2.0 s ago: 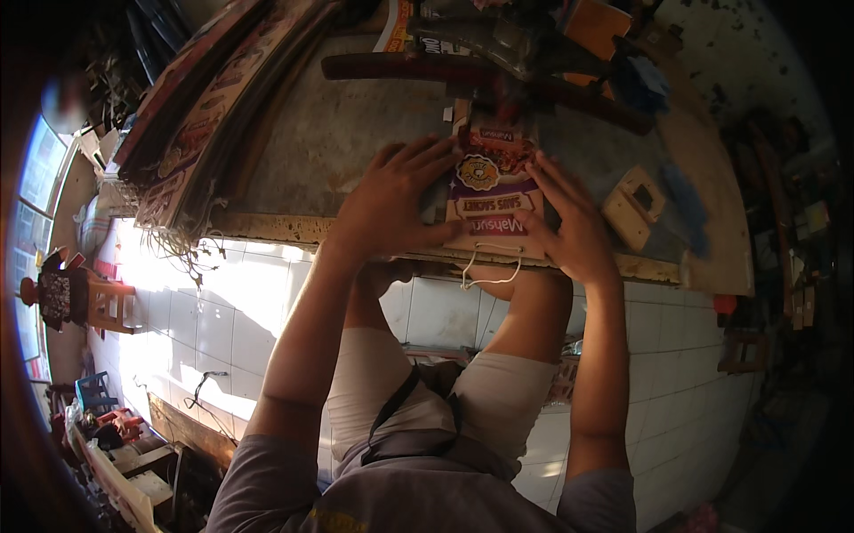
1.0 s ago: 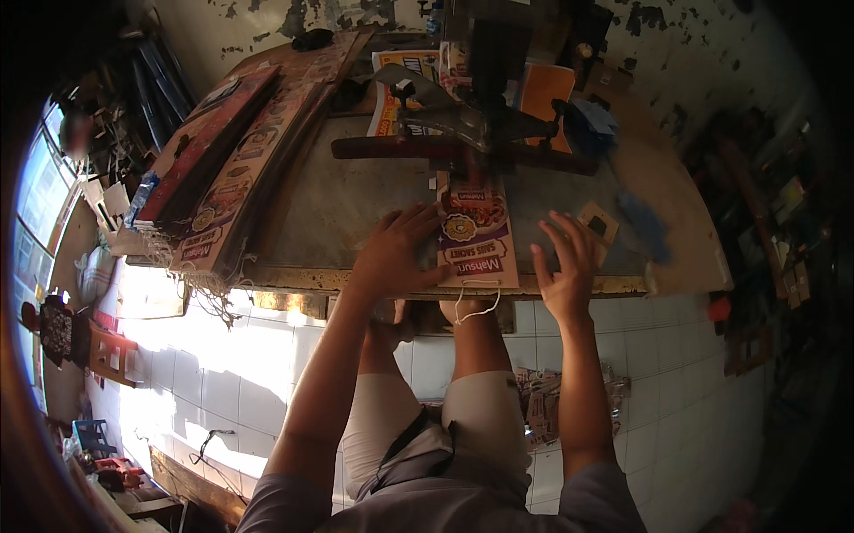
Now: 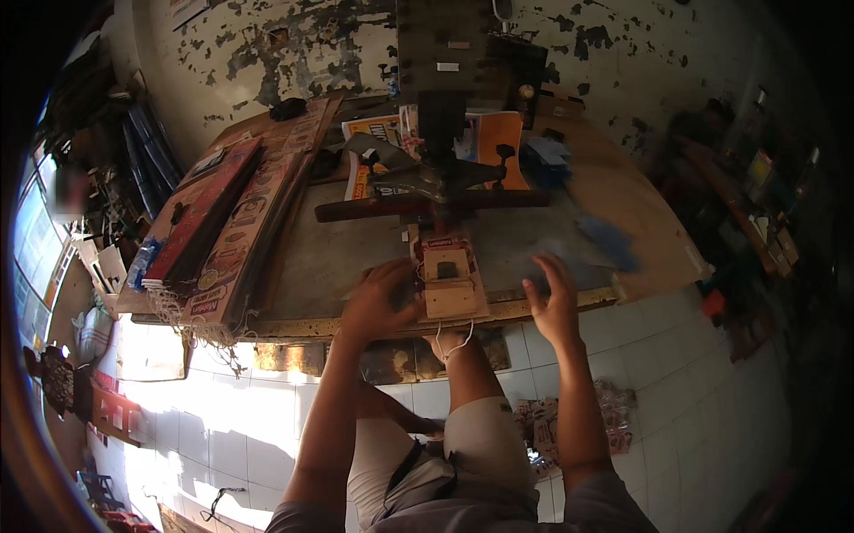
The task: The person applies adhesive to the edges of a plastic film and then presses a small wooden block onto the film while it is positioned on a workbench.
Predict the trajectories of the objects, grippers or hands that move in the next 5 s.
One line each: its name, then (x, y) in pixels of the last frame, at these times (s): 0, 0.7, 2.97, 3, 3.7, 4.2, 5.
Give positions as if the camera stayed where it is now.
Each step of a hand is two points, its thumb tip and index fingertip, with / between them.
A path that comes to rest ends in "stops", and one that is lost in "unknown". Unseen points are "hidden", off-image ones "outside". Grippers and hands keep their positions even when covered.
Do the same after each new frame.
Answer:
left hand: (419, 301)/(414, 264) (418, 302)/(407, 266) (422, 275)/(414, 250) (422, 276)/(414, 251) (423, 278)/(422, 267) (422, 278)/(421, 268) (435, 289)/(437, 269)
right hand: (527, 281)/(538, 259) (546, 290)/(548, 280) (482, 269)/(478, 259) (482, 270)/(478, 260) (484, 272)/(481, 263) (484, 271)/(481, 263) (473, 270)/(470, 263)

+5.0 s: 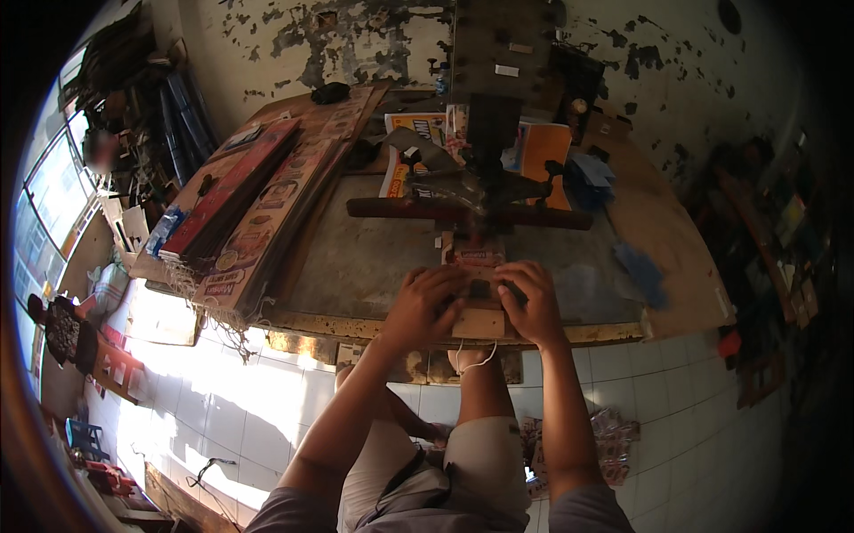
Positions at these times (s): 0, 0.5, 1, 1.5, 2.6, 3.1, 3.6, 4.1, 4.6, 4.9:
small wooden block: (480, 301) (476, 302) (496, 305) (518, 334) (469, 267) stops
left hand: (461, 304)/(465, 282) (450, 305)/(450, 278) (452, 356)/(442, 323) (509, 362)/(509, 322) (506, 360)/(507, 320) (505, 362)/(510, 325) stops
right hand: (503, 289)/(501, 280) (505, 294)/(502, 281) (501, 347)/(505, 323) (524, 383)/(533, 364) (482, 286)/(481, 269) (486, 286)/(486, 270) (490, 282)/(504, 272) (488, 284)/(508, 285) (490, 279)/(506, 279) (507, 269)/(510, 257)

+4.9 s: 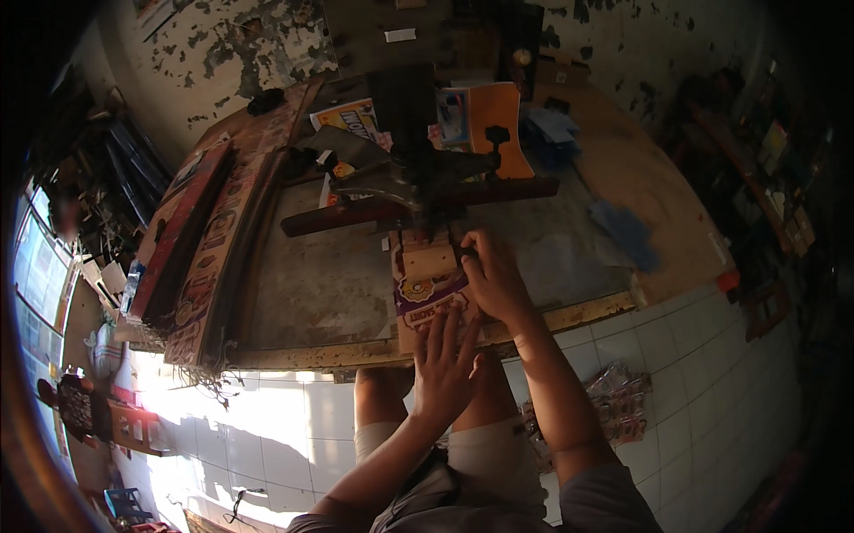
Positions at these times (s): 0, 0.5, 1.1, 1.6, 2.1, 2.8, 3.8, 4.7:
small wooden block: (428, 259) (428, 257) (433, 257) (427, 272) (580, 249) (580, 257) stops
left hand: (478, 358)/(475, 317) (479, 357)/(474, 317) (482, 357)/(477, 315) (471, 377)/(476, 343) (338, 370)/(313, 352) (343, 363)/(314, 356) stops
right hand: (467, 258)/(468, 244) (463, 257)/(463, 246) (465, 256)/(466, 244) (443, 299)/(444, 274) (573, 282)/(584, 264) (534, 341)/(548, 310) stops

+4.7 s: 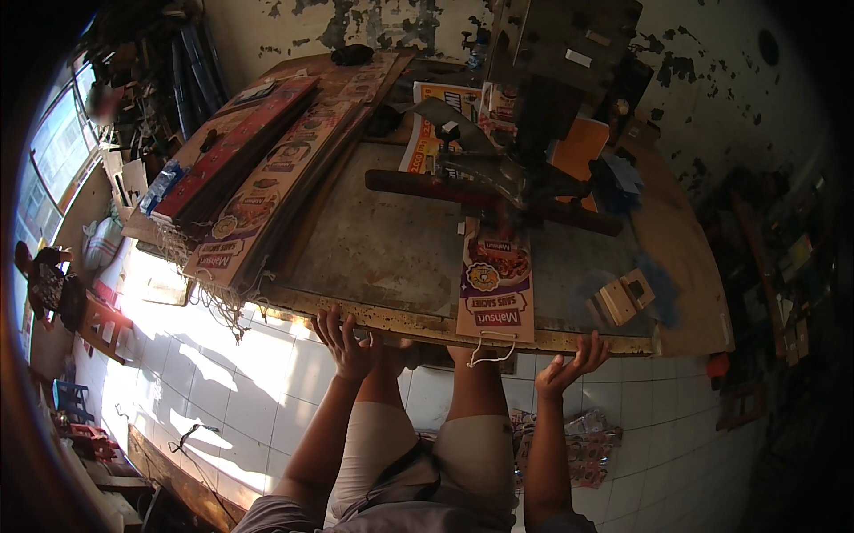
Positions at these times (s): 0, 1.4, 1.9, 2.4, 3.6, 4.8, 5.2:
left hand: (373, 328)/(350, 315) (373, 329)/(346, 312) (370, 330)/(347, 313) (369, 330)/(346, 312) (369, 330)/(345, 313) (380, 326)/(364, 311) (380, 325)/(367, 306)
right hand: (563, 359)/(581, 338) (564, 358)/(588, 339) (561, 357)/(582, 338) (561, 357)/(583, 338) (560, 356)/(582, 338) (480, 344)/(497, 309) (482, 340)/(497, 306)

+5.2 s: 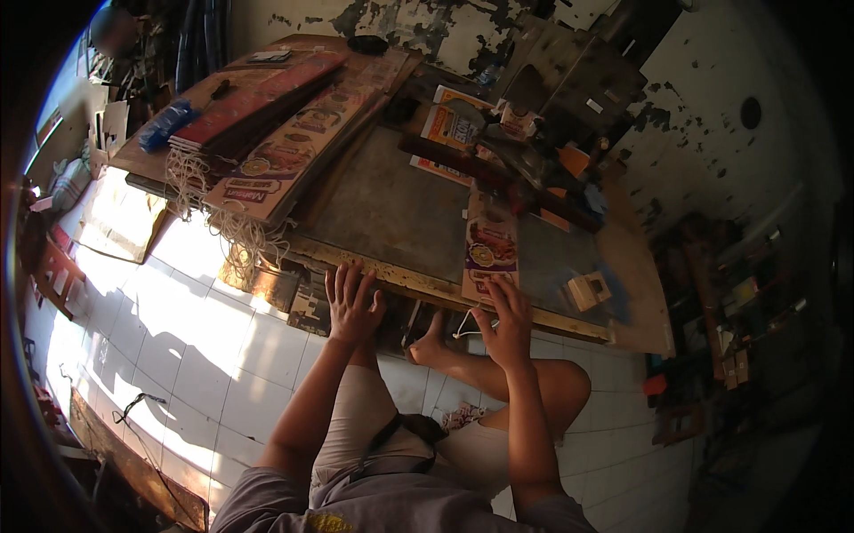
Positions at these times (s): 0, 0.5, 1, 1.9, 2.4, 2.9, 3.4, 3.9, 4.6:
printed cardboard hanger strip with string loop: (491, 248) (498, 251) (552, 344) (558, 382) (478, 227) (444, 205) stops
left hand: (376, 292)/(370, 270) (373, 296)/(370, 264) (379, 308)/(367, 268) (493, 337)/(494, 325) (390, 227)/(391, 207) (367, 209)/(369, 201) (358, 210)/(365, 207) stops
right hand: (475, 309)/(490, 281) (501, 319)/(503, 293) (609, 438)/(609, 426) (653, 463)/(669, 456) (610, 341)/(636, 319) (570, 275)/(579, 266) (573, 276)/(577, 268) (574, 275)/(580, 269) (562, 272)/(577, 263)

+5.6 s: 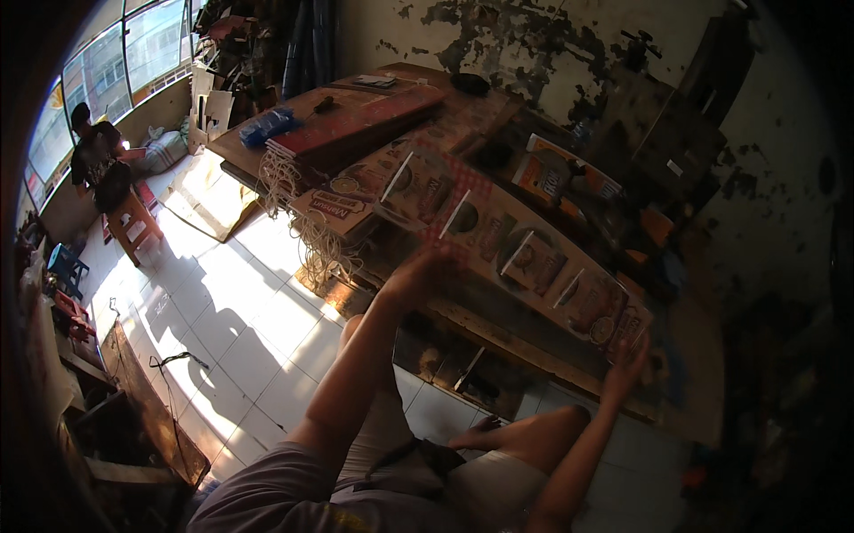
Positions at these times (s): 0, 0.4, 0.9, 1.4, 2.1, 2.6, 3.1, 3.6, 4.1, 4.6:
left hand: (439, 250)/(458, 250) (431, 248)/(450, 249) (425, 248)/(443, 248) (420, 249)/(435, 252) (407, 244)/(423, 248) (402, 250)/(416, 254) (405, 245)/(419, 247) (408, 243)/(422, 246) (406, 246)/(421, 250) (405, 248)/(421, 254)

